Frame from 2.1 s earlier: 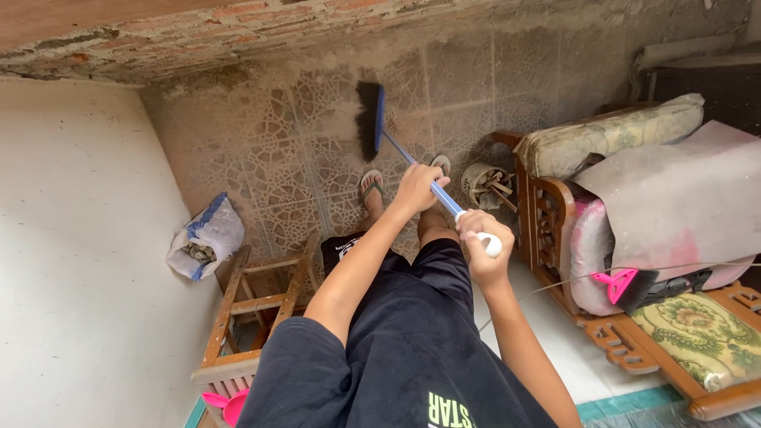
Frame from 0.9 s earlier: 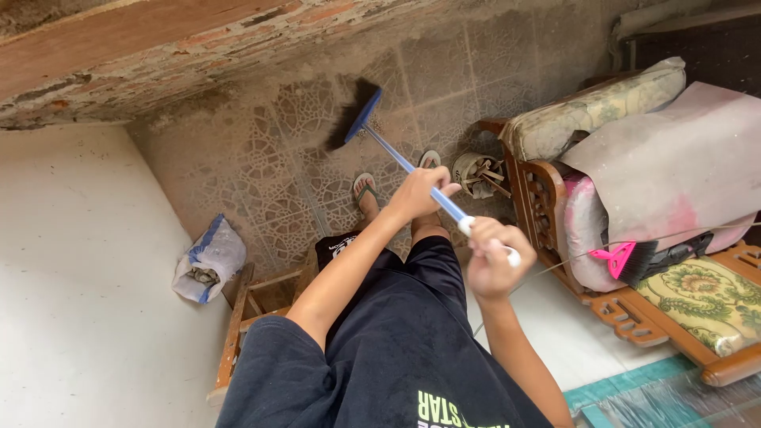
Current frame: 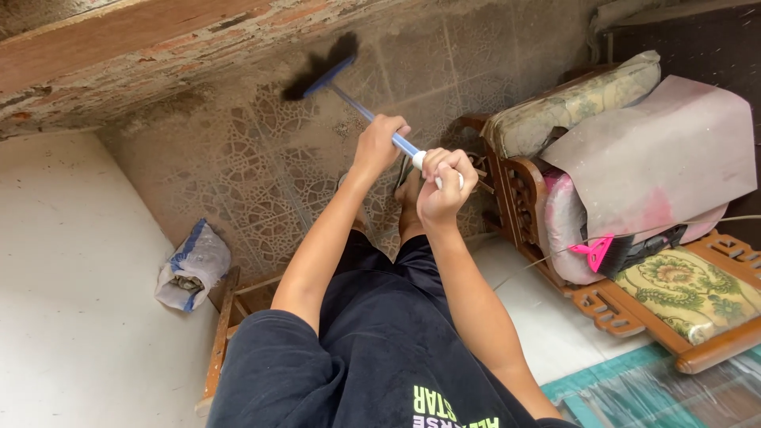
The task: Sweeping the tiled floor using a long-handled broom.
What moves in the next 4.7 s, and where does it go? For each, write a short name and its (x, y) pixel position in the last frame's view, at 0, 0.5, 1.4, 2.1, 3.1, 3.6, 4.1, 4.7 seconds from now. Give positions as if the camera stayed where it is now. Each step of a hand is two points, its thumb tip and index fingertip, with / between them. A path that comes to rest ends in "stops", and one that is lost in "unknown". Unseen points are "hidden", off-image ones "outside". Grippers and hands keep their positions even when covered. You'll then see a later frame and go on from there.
blue long-handled broom: (365, 113) (374, 143) (422, 107) (328, 165) (321, 165) (323, 159) (321, 138) (389, 142)
left hand: (409, 131)/(402, 133) (438, 156)/(423, 165) (452, 155)/(433, 157) (393, 180)/(374, 189) (377, 168)/(372, 167) (411, 165)/(397, 172) (377, 151)/(377, 140) (450, 169)/(442, 170)
right hand: (443, 164)/(442, 177) (489, 215)/(491, 212) (426, 208)/(435, 221) (427, 224)/(435, 236) (403, 188)/(401, 210) (478, 204)/(478, 216) (432, 166)/(428, 186) (518, 202)/(512, 212)

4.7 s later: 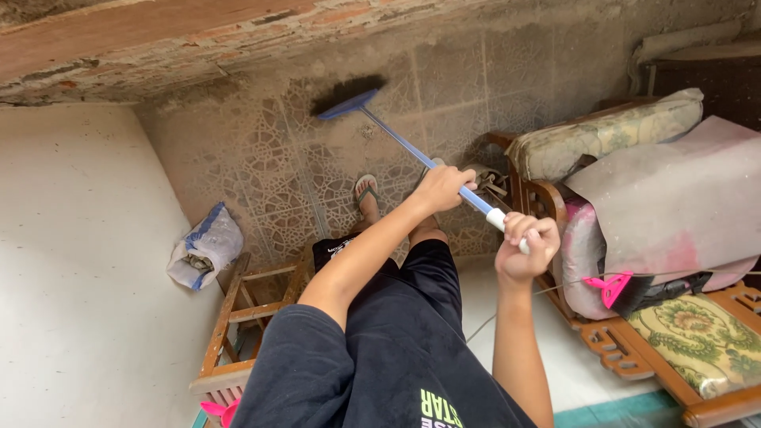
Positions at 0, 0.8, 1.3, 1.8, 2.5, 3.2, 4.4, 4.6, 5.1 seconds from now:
blue long-handled broom: (416, 153) (405, 154) (385, 147) (385, 127) (436, 153) (426, 161) (380, 141) (413, 152) (428, 164)
left hand: (473, 186)/(464, 186) (448, 182)/(448, 177) (449, 164)/(436, 169) (423, 141)/(425, 138) (475, 192)/(479, 189) (466, 201)/(455, 200) (427, 159)/(429, 151) (454, 181)/(455, 174) (468, 204)/(468, 201)
right hand: (539, 229)/(532, 238) (498, 220)/(491, 227) (521, 202)/(515, 213) (481, 168)/(475, 183) (570, 232)/(558, 239) (519, 246)/(508, 253) (484, 211)/(475, 222) (505, 232)/(494, 242) (544, 269)/(530, 273)

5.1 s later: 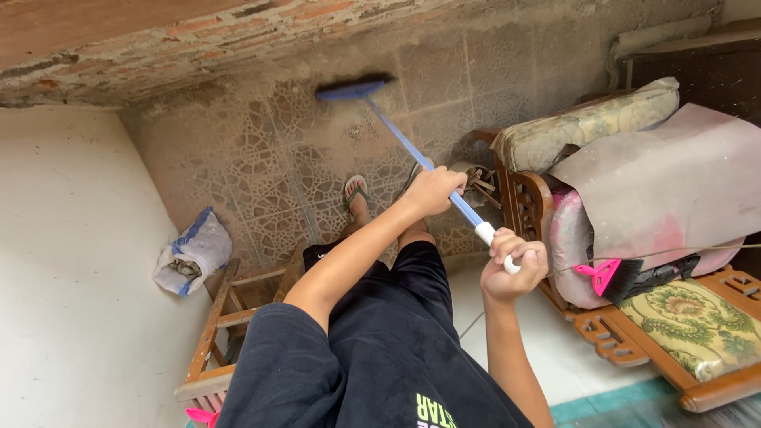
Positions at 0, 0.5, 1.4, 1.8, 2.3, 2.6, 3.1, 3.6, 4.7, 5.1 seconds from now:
blue long-handled broom: (413, 151) (404, 170) (561, 141) (667, 87) outside outside outside outside outside outside
left hand: (456, 192)/(456, 189) (435, 207)/(432, 205) (564, 206)/(565, 196) (644, 157)/(658, 147) (676, 98)/(679, 85) outside outside outside outside outside
right hand: (529, 249)/(515, 254) (484, 249)/(472, 256) (609, 228)/(613, 220) (702, 151)/(696, 170) (754, 67)/(748, 85) outside outside outside outside (738, 2)/outside

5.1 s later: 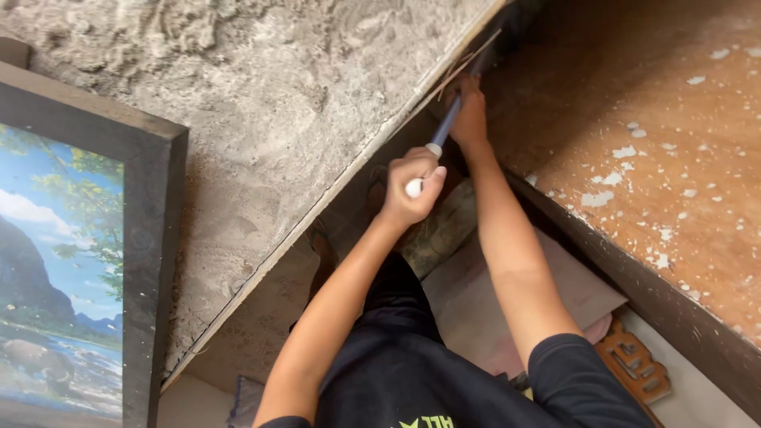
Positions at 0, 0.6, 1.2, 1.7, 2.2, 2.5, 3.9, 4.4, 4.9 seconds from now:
blue long-handled broom: (458, 102) (401, 188) (484, 94) (409, 181) (459, 164) (463, 89) (448, 134) (456, 172) (464, 108)
left hand: (445, 174)/(424, 189) (452, 339)/(435, 342) (495, 253)/(482, 259) (440, 326)/(425, 332) (485, 392)/(457, 393) (477, 199)/(460, 211) (517, 292)/(504, 288) (600, 392)/(561, 390) (497, 271)/(487, 268)
right hand: (453, 97)/(452, 95) (398, 200)/(393, 200) (473, 113)/(468, 113) (402, 193)/(398, 193) (442, 185)/(438, 186) (453, 98)/(448, 98) (446, 149)/(441, 149) (456, 199)/(450, 197) (453, 128)/(450, 127)

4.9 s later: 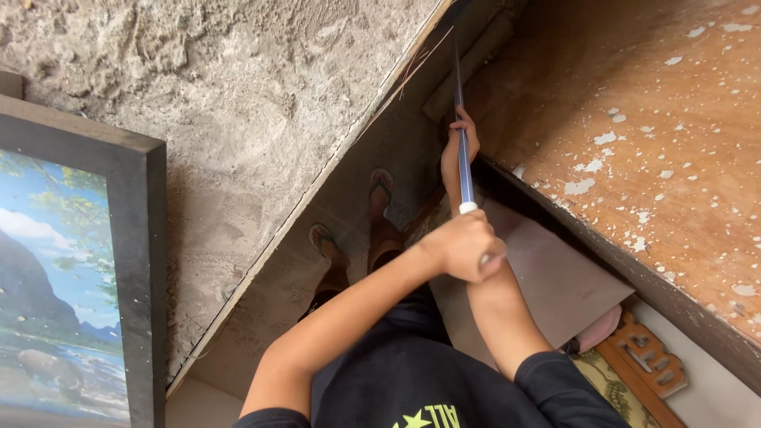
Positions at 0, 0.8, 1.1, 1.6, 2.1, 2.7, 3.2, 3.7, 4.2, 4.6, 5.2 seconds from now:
blue long-handled broom: (460, 107) (494, 132) (457, 116) (426, 197) (493, 110) (405, 212) (488, 125) (466, 162) (410, 246) (467, 195) (421, 228)
left hand: (496, 265)/(486, 262) (575, 363)/(549, 354) (511, 277)/(497, 277) (557, 367)/(529, 369) (539, 290)/(523, 290) (494, 363)/(474, 367) (541, 347)/(510, 348) (467, 333)/(442, 336) outside outside (429, 406)/(403, 409)
right hand: (454, 129)/(451, 128) (492, 159)/(487, 157) (456, 134)/(451, 133) (434, 215)/(430, 215) (486, 127)/(481, 126) (409, 223)/(406, 224) (484, 149)/(478, 145) (458, 179)/(454, 178) (406, 253)/(405, 255) (459, 211)/(453, 213) (416, 234)/(412, 237)

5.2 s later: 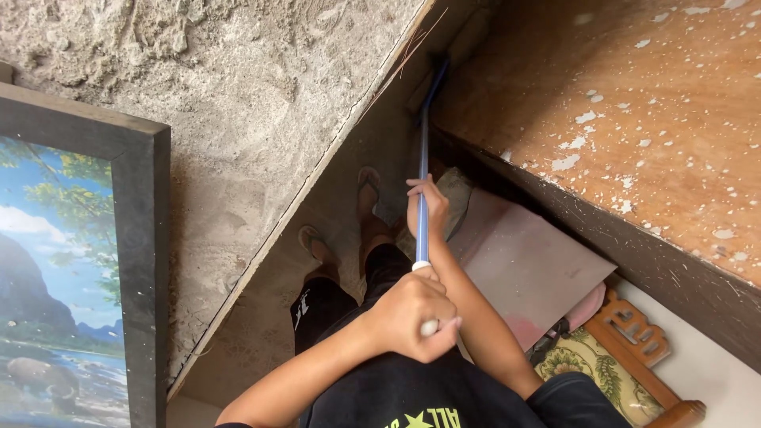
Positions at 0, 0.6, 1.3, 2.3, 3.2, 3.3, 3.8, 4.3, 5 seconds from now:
blue long-handled broom: (424, 169) (446, 146) (420, 188) (417, 152) (283, 355) (276, 362) (254, 408) (315, 345) (309, 336)
left hand: (454, 323)/(428, 331) (492, 414)/(465, 403) (445, 352)/(418, 357) (430, 277)/(414, 290) outside outside outside outside (311, 411)/(314, 416)
right hand: (417, 189)/(413, 192) (437, 179)/(432, 180) (410, 202)/(406, 205) (409, 162)/(405, 162) (291, 337)/(290, 340) (286, 346)/(285, 349) (267, 387)/(269, 389) (332, 315)/(329, 314) (323, 324)/(328, 317)

